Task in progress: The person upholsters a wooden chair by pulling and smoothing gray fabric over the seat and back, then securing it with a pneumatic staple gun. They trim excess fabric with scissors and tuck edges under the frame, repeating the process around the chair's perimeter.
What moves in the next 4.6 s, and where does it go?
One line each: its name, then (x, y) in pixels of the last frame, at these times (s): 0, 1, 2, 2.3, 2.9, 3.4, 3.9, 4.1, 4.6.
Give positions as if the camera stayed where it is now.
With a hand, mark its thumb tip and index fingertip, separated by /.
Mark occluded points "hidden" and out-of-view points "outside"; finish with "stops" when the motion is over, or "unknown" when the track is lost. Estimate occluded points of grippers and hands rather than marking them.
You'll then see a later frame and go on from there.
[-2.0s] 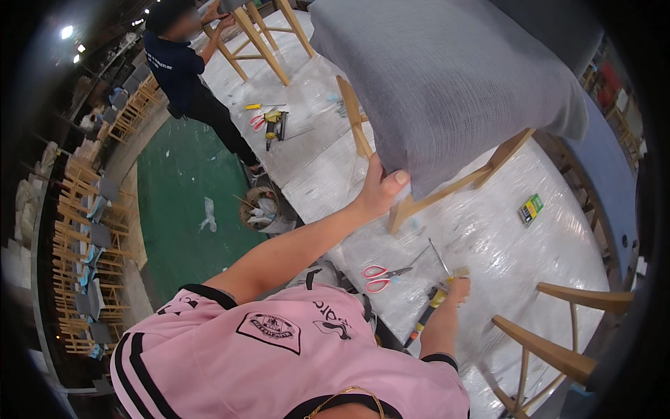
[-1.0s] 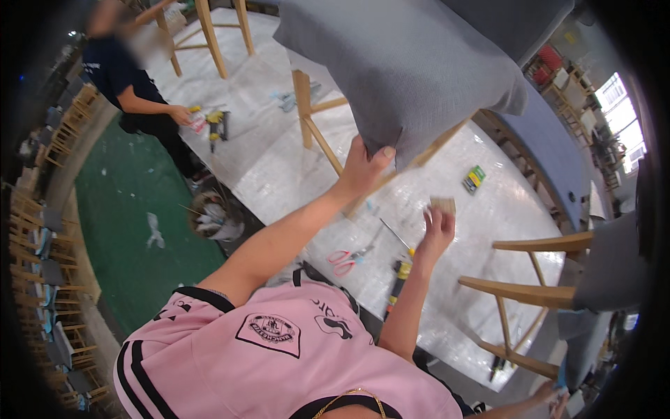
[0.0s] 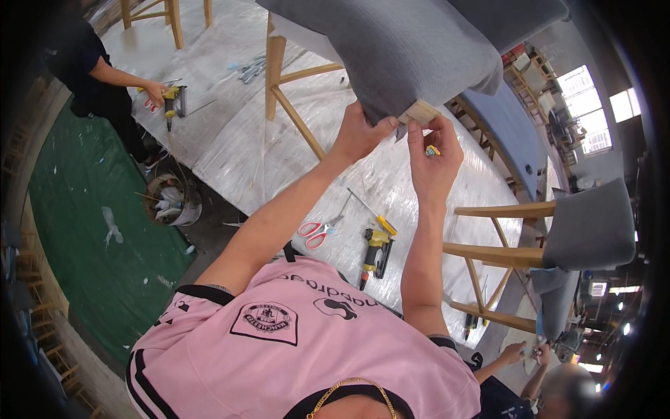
wooden chair with gray fabric: (393, 52) (395, 50) (395, 52) (393, 51) (394, 44) (397, 35) (394, 60) (394, 64) (386, 64)
small flat wooden piece: (420, 114) (419, 118) (424, 125) (418, 122) (418, 125) (378, 224) stops
yellow pneumatic staple gun: (376, 249) (376, 249) (376, 249) (376, 249) (376, 249) (376, 244) (373, 245) (386, 243) (441, 175)
left hand: (396, 121)/(386, 103) (395, 120)/(383, 101) (392, 120)/(386, 108) (393, 122)/(384, 104) (386, 123)/(379, 110) (381, 123)/(367, 113) (379, 120)/(368, 107) (380, 118)/(368, 107) (379, 114)/(373, 99)
right hand: (410, 125)/(422, 119) (408, 129)/(420, 125) (410, 135)/(420, 141) (407, 133)/(418, 138) (406, 135)/(415, 143) (370, 234)/(380, 230) (369, 250)/(384, 246) (378, 245)/(386, 245) (415, 180)/(415, 179)

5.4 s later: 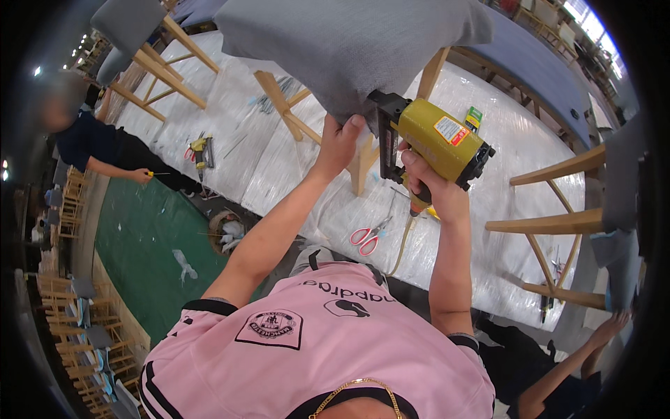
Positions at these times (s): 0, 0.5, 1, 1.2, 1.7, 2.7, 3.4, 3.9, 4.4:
wooden chair with gray fabric: (345, 47) (345, 47) (336, 42) (330, 39) (320, 40) (320, 40) (364, 66) (350, 65) (342, 63)
yellow pneumatic staple gun: (431, 141) (372, 197) (318, 157) (322, 153) (355, 198) (415, 244) (423, 242) stops
left hand: (358, 114)/(358, 101) (377, 124)/(374, 107) (373, 129)/(383, 109) (373, 127)/(382, 106) (321, 126)/(325, 109) (398, 43)/(405, 23) (338, 135)/(338, 125) (335, 134)/(334, 125) (333, 134)/(332, 127)
right hand: (405, 157)/(404, 154) (330, 203)/(359, 176) (302, 167)/(335, 145) (307, 163)/(342, 149) (340, 204)/(361, 191) (412, 237)/(420, 231) (388, 128)/(388, 121) (384, 105)/(392, 101) (383, 105)/(390, 99)

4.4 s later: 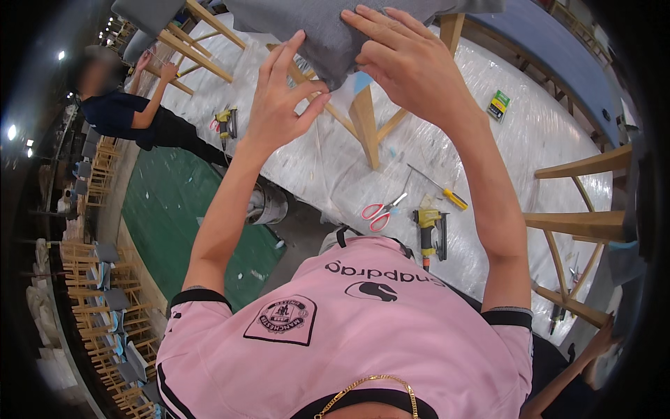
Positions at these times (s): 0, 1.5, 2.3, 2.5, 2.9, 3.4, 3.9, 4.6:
wooden chair with gray fabric: (340, 31) (333, 35) (331, 41) (327, 38) (319, 45) (322, 41) (321, 45) (294, 51)
red and white scissors: (383, 212) (378, 213) (415, 145) (398, 119) (391, 114) (387, 111) (426, 80) (438, 79)
left hand: (325, 97)/(323, 90) (349, 75)/(290, 12) (350, 89)/(353, 94) (345, 86)/(340, 91) (346, 88)/(340, 93) (345, 86)/(344, 92) (321, 82)/(333, 80) (318, 70)/(343, 67)
right hand: (366, 64)/(373, 59) (365, 222)/(368, 215) (397, 159)/(399, 126) (382, 143)/(375, 94) (372, 142)/(363, 89) (369, 130)/(363, 100) (427, 96)/(402, 88) (454, 86)/(417, 91)

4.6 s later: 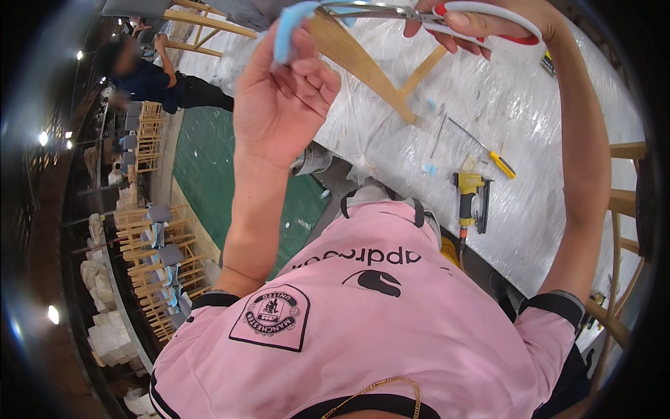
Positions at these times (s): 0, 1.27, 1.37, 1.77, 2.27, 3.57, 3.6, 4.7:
wooden chair with gray fabric: (267, 13) outside outside outside outside outside outside outside
red and white scissors: (434, 15) outside outside outside outside (386, 129) (384, 124) (417, 114)
left hand: (265, 37)/(298, 24) (289, 42)/(337, 39) (298, 47)/(338, 47) (333, 40)/(354, 51) (327, 47)/(344, 54) (337, 91)/(359, 82) (340, 95)/(361, 86) unknown

